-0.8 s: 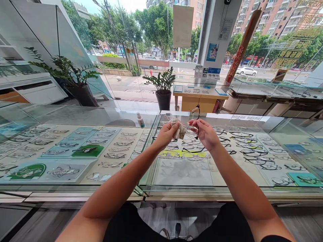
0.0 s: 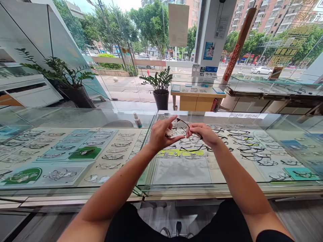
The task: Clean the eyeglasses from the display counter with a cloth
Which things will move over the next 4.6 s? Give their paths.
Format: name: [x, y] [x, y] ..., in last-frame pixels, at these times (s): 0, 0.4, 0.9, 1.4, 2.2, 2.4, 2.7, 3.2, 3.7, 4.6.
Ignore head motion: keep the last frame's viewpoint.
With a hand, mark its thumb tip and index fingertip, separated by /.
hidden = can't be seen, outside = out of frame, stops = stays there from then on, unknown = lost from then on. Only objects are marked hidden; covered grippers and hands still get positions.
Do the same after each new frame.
thin-rimmed eyeglasses: [184, 128] [183, 129] [183, 124] [182, 74] [182, 82] [181, 82] [182, 82] [183, 80] [182, 80] [185, 81]
beige cleaning cloth: [169, 134] [169, 133] [165, 128] [150, 92] [151, 96] [152, 96] [152, 95] [153, 96] [155, 95] [158, 98]
left hand: [185, 138]/[177, 117] [185, 136]/[179, 117] [179, 130]/[168, 113] [176, 88]/[147, 60] [176, 90]/[153, 73] [177, 91]/[155, 73] [178, 92]/[156, 73] [176, 90]/[156, 75] [176, 90]/[157, 76] [180, 92]/[160, 75]
right hand: [188, 129]/[191, 135] [188, 131]/[190, 137] [213, 112]/[216, 119] [225, 76]/[222, 69] [192, 95]/[207, 76] [191, 94]/[205, 78] [193, 94]/[206, 79] [193, 91]/[208, 77] [194, 90]/[203, 77] [195, 91]/[202, 80]

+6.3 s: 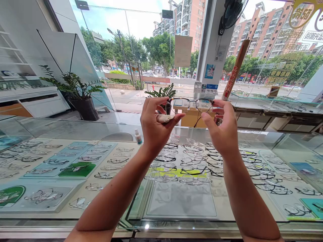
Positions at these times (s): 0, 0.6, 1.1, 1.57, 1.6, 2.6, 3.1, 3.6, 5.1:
left hand: [186, 115]/[170, 100] [186, 115]/[170, 102] [184, 113]/[169, 101] [185, 115]/[169, 102] [186, 115]/[169, 102] [182, 113]/[167, 97] [184, 113]/[164, 96] [185, 117]/[163, 97] [184, 116]/[167, 94]
right hand: [203, 114]/[212, 102] [203, 113]/[210, 103] [202, 112]/[214, 101] [203, 113]/[210, 103] [203, 113]/[209, 103] [201, 113]/[214, 96] [199, 113]/[211, 95] [216, 105]/[212, 99] [218, 106]/[214, 102]

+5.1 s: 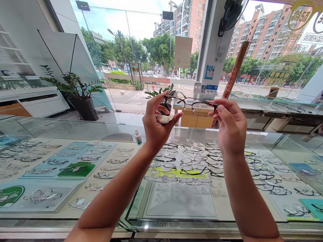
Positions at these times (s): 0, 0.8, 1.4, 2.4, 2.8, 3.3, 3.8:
thin-rimmed eyeglasses: [189, 104] [187, 107] [186, 107] [193, 115] [192, 115] [189, 113] [189, 112]
beige cleaning cloth: [165, 119] [164, 118] [164, 118] [174, 123] stops
left hand: [184, 117]/[167, 95] [184, 116]/[167, 95] [184, 116]/[166, 94] [190, 121]/[179, 100] [191, 122]/[181, 100] [191, 123]/[180, 98] [189, 121]/[182, 105]
right hand: [218, 107]/[213, 103] [214, 108]/[211, 105] [213, 109]/[210, 107] [197, 118]/[194, 118] [197, 119]/[194, 122] [194, 120]/[193, 123] [193, 119]/[192, 123]

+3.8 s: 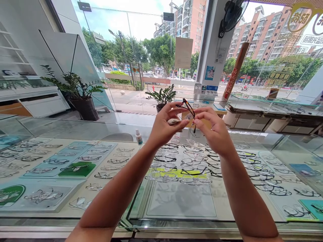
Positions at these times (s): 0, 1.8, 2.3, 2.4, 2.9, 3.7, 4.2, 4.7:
thin-rimmed eyeglasses: [190, 113] [203, 148] [231, 178] [230, 181] [193, 172] stops
black-framed eyeglasses: hidden [244, 179] [244, 179] [244, 179] [237, 178] [237, 170] [230, 149] [180, 118]
beige cleaning cloth: [174, 122] [190, 142] [231, 170] [233, 173] [232, 169] [230, 163] [205, 141] [162, 119]
left hand: [190, 122]/[183, 106] [201, 146]/[196, 147] [227, 175]/[227, 175] [228, 177]/[227, 178] [225, 177]/[223, 176] [227, 167]/[224, 168] [224, 148]/[214, 149] [189, 120]/[177, 124]
right hand: [194, 120]/[193, 124] [243, 129]/[242, 139] [246, 132]/[246, 138] [248, 136]/[246, 134] [247, 132]/[247, 132] [246, 131]/[247, 133] [238, 133]/[239, 135] [204, 125]/[208, 128]

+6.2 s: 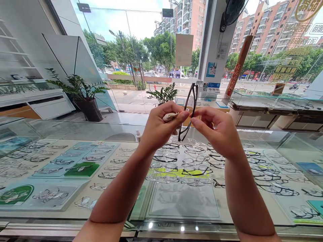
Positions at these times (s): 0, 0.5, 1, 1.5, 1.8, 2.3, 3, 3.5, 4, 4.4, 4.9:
black-framed eyeglasses: [188, 112] [189, 113] [191, 110] [189, 110] [190, 110] [187, 107] [194, 109] [179, 99] [177, 99] [192, 106] [190, 106]
beige cleaning cloth: [170, 117] [170, 117] [170, 118] [168, 117] [169, 116] [166, 114] [173, 117] [163, 111] [160, 110] [173, 118] [168, 117]
left hand: [196, 116]/[182, 119] [197, 116]/[184, 119] [193, 115]/[187, 116] [192, 114]/[185, 114] [191, 113]/[186, 115] [185, 113]/[179, 114] [193, 115]/[185, 117] [182, 103]/[174, 109] [180, 101]/[172, 107] [193, 116]/[186, 119] [190, 112]/[182, 119]
right hand: [191, 120]/[191, 121] [191, 119]/[194, 121] [195, 116]/[195, 117] [198, 116]/[206, 120] [192, 117]/[194, 118] [216, 104]/[215, 103] [197, 112]/[204, 93] [195, 119]/[191, 120] [193, 125]/[196, 131] [179, 126]/[182, 117] [181, 121]/[179, 116]

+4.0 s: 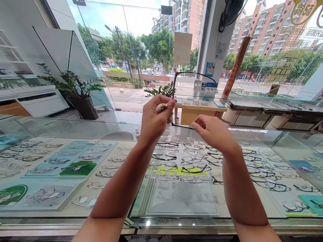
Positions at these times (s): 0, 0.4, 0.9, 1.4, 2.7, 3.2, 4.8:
black-framed eyeglasses: [178, 98] [192, 104] [191, 105] [199, 103] [192, 112] [196, 133] [194, 142]
beige cleaning cloth: [161, 108] [175, 116] [171, 115] [151, 118] [118, 162] stops
small spray bottle: [137, 135] [137, 135] [137, 135] hidden [143, 133] [155, 138] [173, 147]
left hand: [180, 100]/[172, 106] [193, 114]/[186, 118] [191, 111]/[182, 117] [176, 114]/[167, 116] [147, 135]/[145, 135] [154, 128]/[156, 143] [175, 139]/[173, 151]
right hand: [192, 124]/[195, 130] [180, 125]/[182, 116] [181, 120]/[180, 114] [190, 117]/[184, 111] [189, 123]/[184, 129] [194, 140]/[190, 143] [192, 143]/[187, 147]

